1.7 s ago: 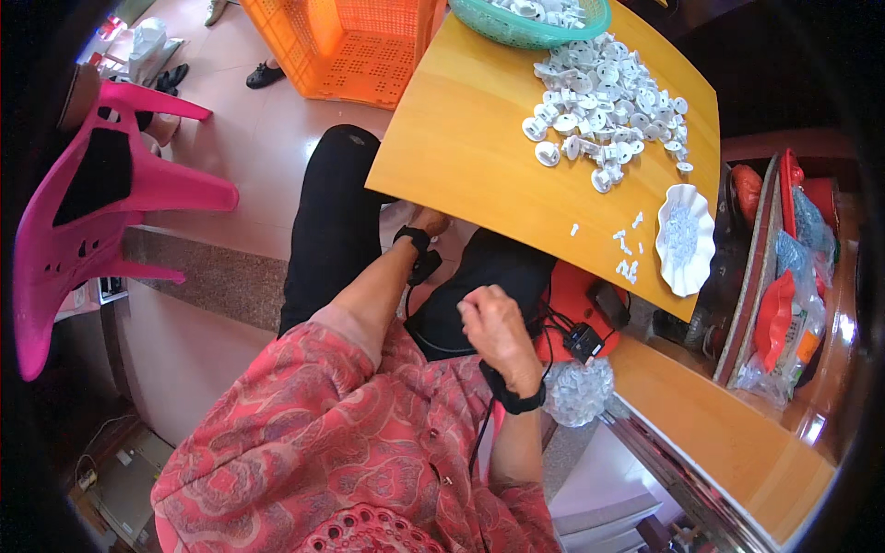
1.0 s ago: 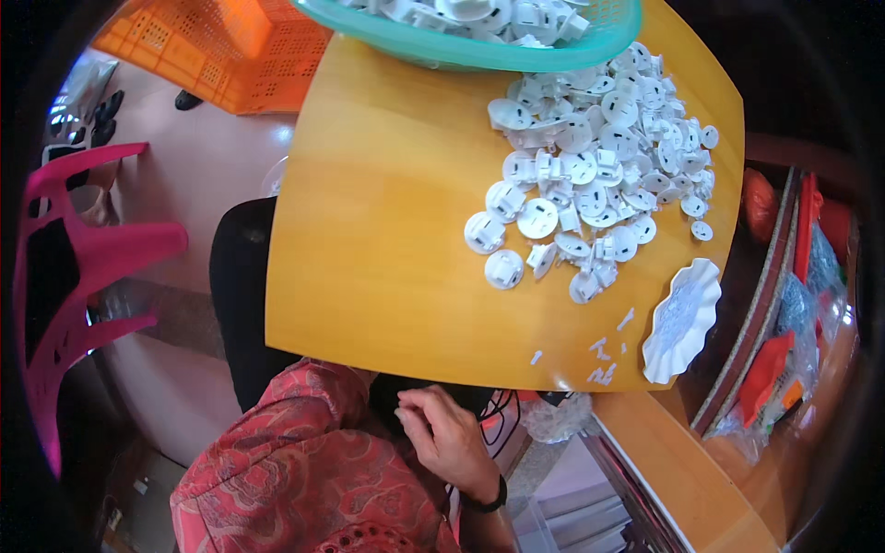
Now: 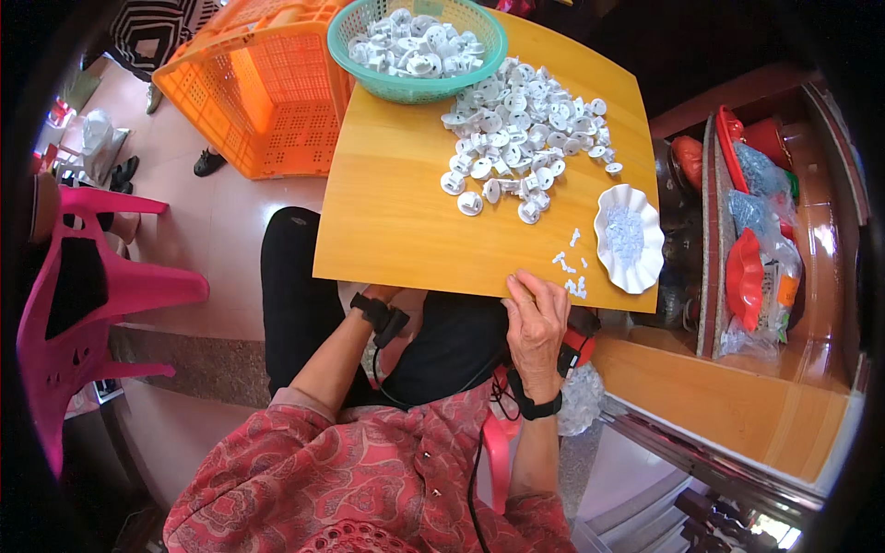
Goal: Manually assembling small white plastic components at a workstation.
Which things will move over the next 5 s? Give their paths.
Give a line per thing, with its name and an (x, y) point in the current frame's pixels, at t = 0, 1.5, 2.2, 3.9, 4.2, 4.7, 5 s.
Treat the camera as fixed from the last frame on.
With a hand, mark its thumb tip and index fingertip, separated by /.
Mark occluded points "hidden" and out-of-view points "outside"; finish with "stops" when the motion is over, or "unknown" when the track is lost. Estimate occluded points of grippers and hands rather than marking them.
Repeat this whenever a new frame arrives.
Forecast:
white round plastic disc: hidden (474, 309) (473, 316) (478, 286) (473, 242) (440, 31) hidden
left hand: (418, 277)/(422, 257) (465, 328)/(481, 284) (469, 335)/(486, 300) (477, 302)/(491, 278) (475, 249)/(483, 236) (447, 41)/(439, 49) (473, 194)/(473, 173)
right hand: (515, 302)/(514, 278) (494, 326)/(513, 310) (489, 323)/(506, 310) (494, 291)/(504, 285) (505, 287)/(513, 284) (491, 311)/(498, 308) (513, 306)/(519, 303)

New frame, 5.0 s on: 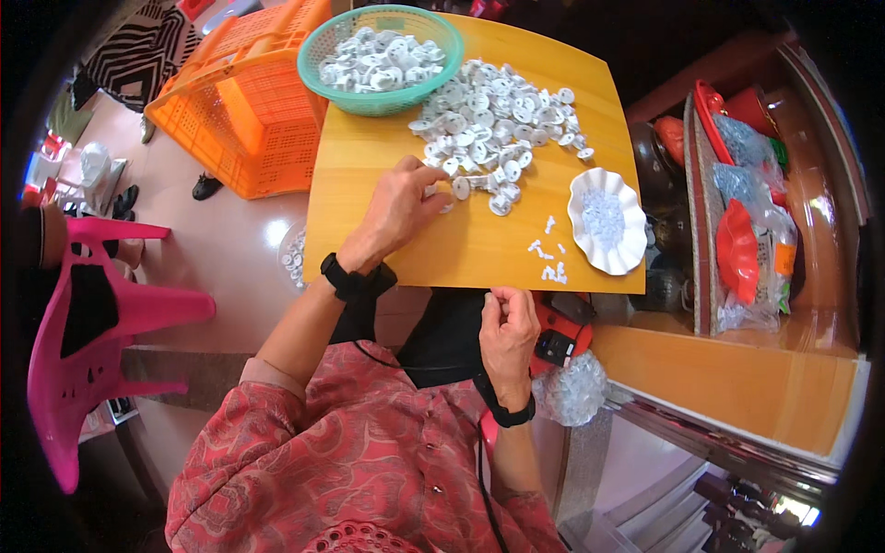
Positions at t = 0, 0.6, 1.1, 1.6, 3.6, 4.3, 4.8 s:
white round plastic disc: (445, 203) (443, 222) (439, 240) (436, 241) (464, 274) (469, 266) (463, 262)
small white plastic pin: hidden (508, 247) (503, 250) hidden (504, 266) (493, 266) (480, 269)
left hand: (446, 194)/(444, 174) (441, 230)/(437, 213) (435, 248)/(427, 234) (433, 248)/(429, 235) (452, 267)/(467, 257) (456, 258)/(474, 252) (445, 251)/(469, 251)
right hand: (494, 297)/(500, 293) (522, 280)/(525, 262) (489, 276)/(508, 251) (474, 292)/(479, 289) (509, 265)/(507, 265) (499, 266)/(498, 265) (484, 274)/(490, 274)

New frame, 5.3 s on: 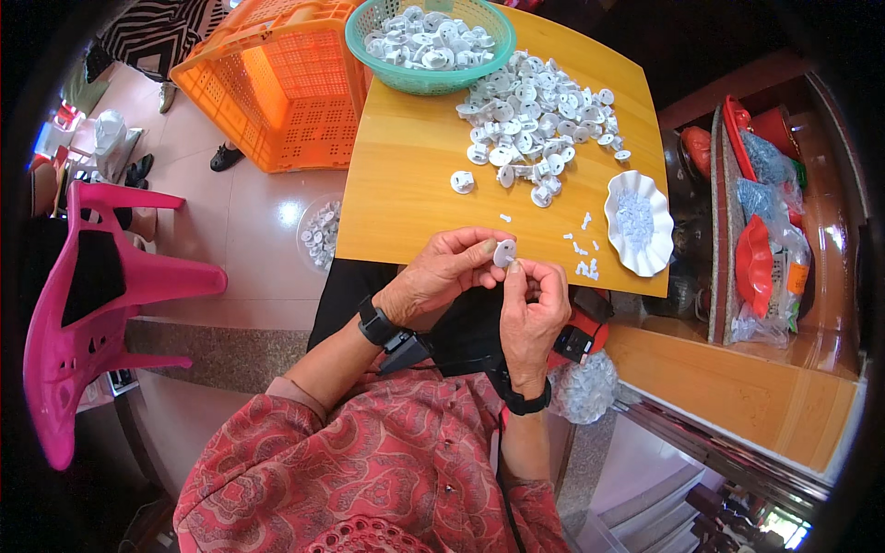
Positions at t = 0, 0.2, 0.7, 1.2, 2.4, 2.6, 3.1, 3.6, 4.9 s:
white round plastic disc: (505, 253) (505, 253) (505, 256) (504, 256) (502, 258) (502, 258) (498, 253) (473, 187) hidden
white round plastic disc: (463, 181) (463, 181) (463, 181) (463, 181) (463, 181) (463, 181) (463, 181) hidden (478, 213)
small white plastic pin: (505, 217) (505, 217) (505, 217) (505, 217) (505, 217) (505, 217) (505, 217) (505, 217) (502, 265)
right hand: (514, 266)/(521, 268) (516, 266)/(522, 268) (512, 266)/(519, 267) (511, 266)/(517, 270) (507, 267)/(512, 273) (508, 268)/(514, 273) (508, 266)/(503, 268) (513, 241)/(516, 225) (506, 279)/(510, 265)

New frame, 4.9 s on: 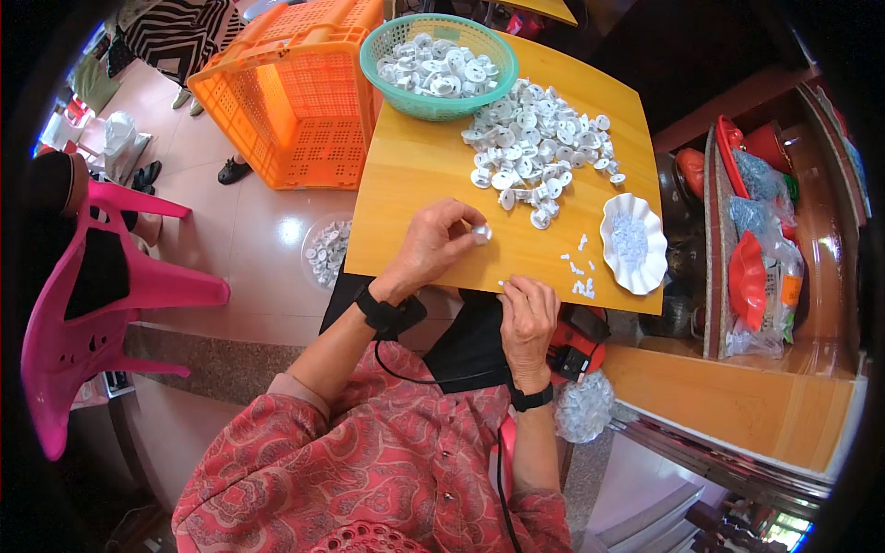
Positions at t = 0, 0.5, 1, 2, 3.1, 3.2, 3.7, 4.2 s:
white round plastic disc: (480, 234) (491, 261) (496, 275) (492, 281) (493, 280) (494, 280) (487, 241) (484, 89)
left hand: (477, 239)/(478, 226) (473, 254)/(495, 245) (478, 263)/(498, 256) (484, 281)/(497, 273) (485, 275)/(498, 265) (487, 276)/(500, 267) (477, 229)/(489, 232) (487, 97)/(476, 93)
right hand: (505, 297)/(509, 284) (512, 288)/(515, 289) (507, 283)/(513, 279) (498, 286)/(514, 281) (506, 282)/(520, 276) (504, 281)/(518, 274) (513, 284)/(520, 282) (521, 290)/(528, 289)

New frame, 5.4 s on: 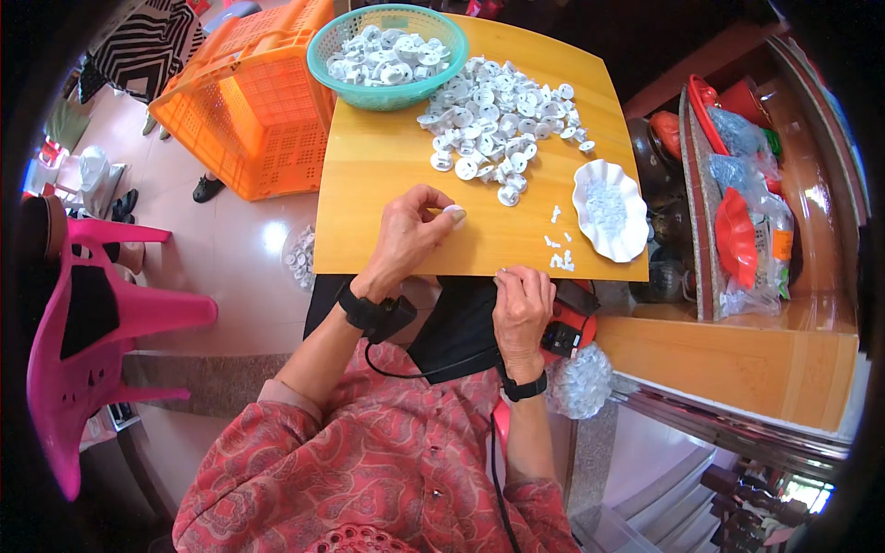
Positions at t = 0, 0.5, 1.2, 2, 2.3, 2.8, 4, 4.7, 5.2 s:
white round plastic disc: (454, 213) (457, 244) (463, 249) (476, 254) (476, 255) (471, 254) (442, 233) (425, 229) (456, 255)
small white plastic pin: hidden (510, 255) (492, 245) (483, 250) hidden hidden hidden hidden hidden
left hand: (457, 215)/(447, 212) (458, 236)/(459, 235) (465, 249)/(469, 237) (468, 255)/(474, 242) (471, 259)/(470, 253) (466, 249)/(468, 250) (428, 231)/(442, 217) (409, 225)/(423, 210) (442, 257)/(457, 240)
right hand: (502, 282)/(505, 272) (511, 258)/(509, 254) (498, 248)/(507, 244) (485, 253)/(488, 252) (483, 257)/(488, 252) (481, 256)/(487, 256) (486, 277)/(488, 249) (493, 274)/(493, 271) (482, 269)/(479, 256)

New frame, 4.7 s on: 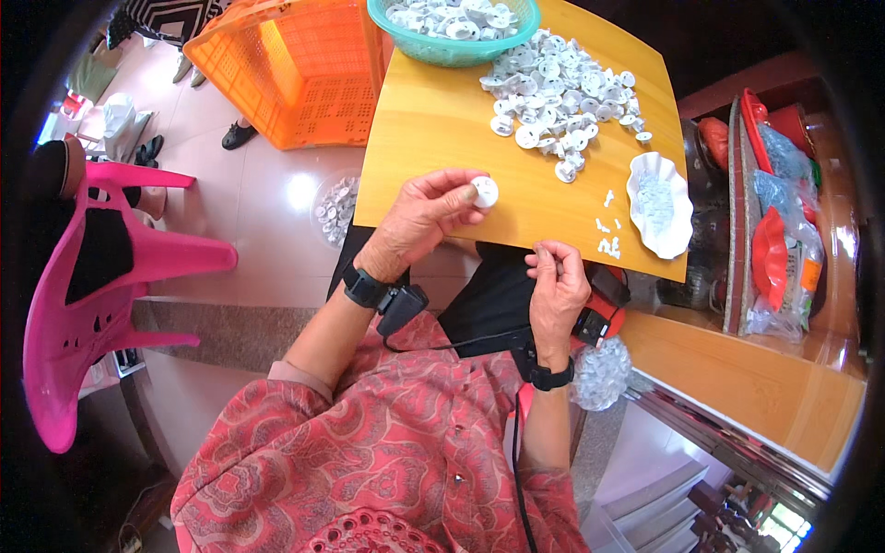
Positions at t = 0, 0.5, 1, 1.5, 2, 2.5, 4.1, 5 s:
white round plastic disc: (483, 192) (511, 223) (511, 231) (509, 235) (511, 237) (506, 229) hidden hidden
white round plastic disc: (566, 171) (566, 171) (566, 171) (566, 171) (566, 171) (566, 171) hidden (515, 188)
left hand: (465, 186)/(480, 173) (496, 224)/(512, 209) (496, 224)/(512, 214) (502, 226)/(515, 219) (504, 234)/(517, 228) (495, 215)/(512, 215) (563, 184)/(572, 173) (511, 197)/(513, 186)
right hand: (543, 250)/(542, 247) (535, 242)/(534, 228) (528, 244)/(539, 221) (525, 247)/(530, 222) (519, 245)/(525, 220) (521, 240)/(539, 216) (591, 261)/(596, 255) (602, 248)/(600, 236)

